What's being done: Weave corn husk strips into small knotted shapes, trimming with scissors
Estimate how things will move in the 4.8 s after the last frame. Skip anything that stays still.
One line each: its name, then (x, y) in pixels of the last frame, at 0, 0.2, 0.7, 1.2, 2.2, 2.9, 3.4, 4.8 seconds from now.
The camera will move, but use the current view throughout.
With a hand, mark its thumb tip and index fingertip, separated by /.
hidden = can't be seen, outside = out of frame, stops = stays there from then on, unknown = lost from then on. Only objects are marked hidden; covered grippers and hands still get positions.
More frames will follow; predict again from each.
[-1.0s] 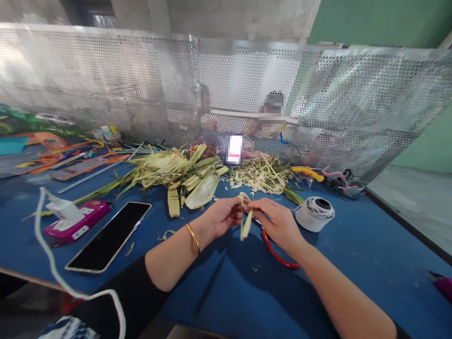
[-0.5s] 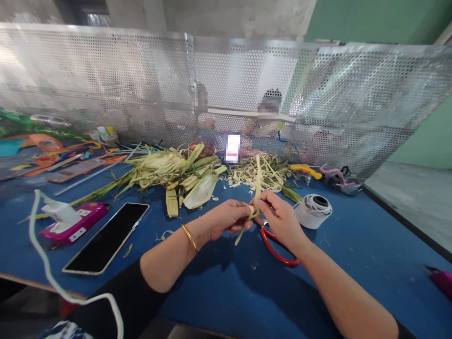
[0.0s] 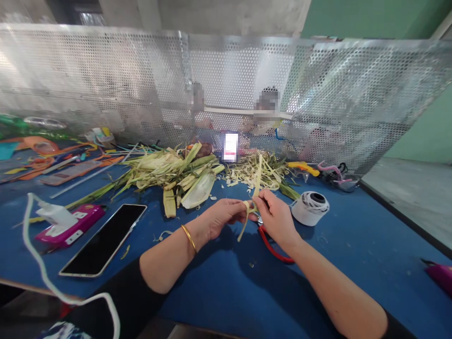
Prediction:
knotted corn husk strips: (251, 206) (253, 205) (252, 206) (251, 205) (250, 204) (252, 212) (253, 209) (239, 205)
left hand: (253, 205)/(252, 212) (252, 205)/(255, 209) (258, 206)/(254, 209) (261, 211)/(252, 212) (251, 199)/(251, 204) (258, 212)/(256, 215) (253, 212)/(254, 219) (239, 199)/(243, 196)
right hand: (255, 198)/(260, 207) (257, 197)/(261, 206) (255, 199)/(258, 208) (255, 203)/(255, 209) (250, 198)/(254, 207) (251, 205)/(252, 208) (253, 200)/(259, 210) (249, 213)/(242, 213)

